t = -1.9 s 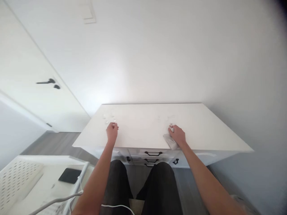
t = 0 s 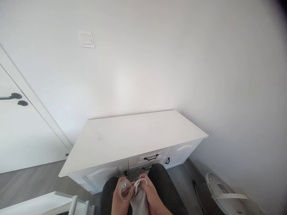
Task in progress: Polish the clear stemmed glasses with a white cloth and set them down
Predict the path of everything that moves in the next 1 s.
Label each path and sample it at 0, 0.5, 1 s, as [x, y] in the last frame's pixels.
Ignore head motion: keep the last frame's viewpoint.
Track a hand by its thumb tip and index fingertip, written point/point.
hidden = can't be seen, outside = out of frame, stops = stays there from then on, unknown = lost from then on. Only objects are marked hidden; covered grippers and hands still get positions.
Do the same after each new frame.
white cloth: [139, 199] [130, 202] [149, 177]
clear stemmed glass: [126, 189] [109, 197] [123, 191]
left hand: [136, 185]/[129, 181] [120, 186]/[114, 186] [118, 191]/[119, 183]
right hand: [140, 181]/[140, 182] [135, 207]/[136, 202] [152, 180]/[147, 180]

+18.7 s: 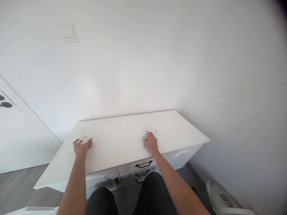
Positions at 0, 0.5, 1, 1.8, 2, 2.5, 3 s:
white cloth: [146, 141] [146, 140] [131, 201] outside outside outside [130, 191]
clear stemmed glass: [83, 136] [88, 144] [111, 203] outside outside [114, 201] [108, 212]
left hand: [91, 138]/[82, 138] [93, 143]/[93, 144] [120, 192]/[124, 187] outside outside [120, 209]/[118, 189] [113, 210]/[113, 198]
right hand: [145, 137]/[147, 136] [146, 138]/[147, 136] [131, 187]/[130, 188] outside outside [142, 206]/[138, 209] [134, 214]/[133, 196]

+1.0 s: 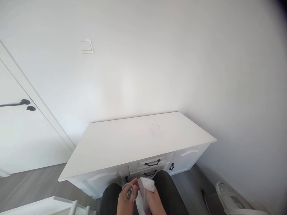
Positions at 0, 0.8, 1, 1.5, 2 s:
white cloth: [144, 192] outside [147, 212] [146, 206] [144, 182]
clear stemmed glass: [128, 192] outside [122, 212] [131, 190] [126, 199]
left hand: [135, 183]/[137, 180] [136, 205]/[137, 204] [132, 198]/[133, 201] [137, 196]/[133, 181] [131, 197]/[128, 189]
right hand: [144, 180]/[143, 182] [148, 207]/[154, 209] [151, 206]/[153, 201] [156, 194]/[152, 199] [150, 199]/[146, 187]

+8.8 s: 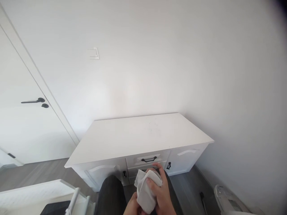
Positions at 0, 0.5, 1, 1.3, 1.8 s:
white cloth: [147, 190] [139, 194] [142, 190] [144, 186] [145, 181]
clear stemmed glass: [150, 179] [148, 185] [153, 174] [138, 195] hidden
right hand: [149, 178]/[154, 165] [137, 183]/[149, 167] [143, 178]/[146, 167] [141, 200]/[139, 184] [153, 170]/[147, 173]

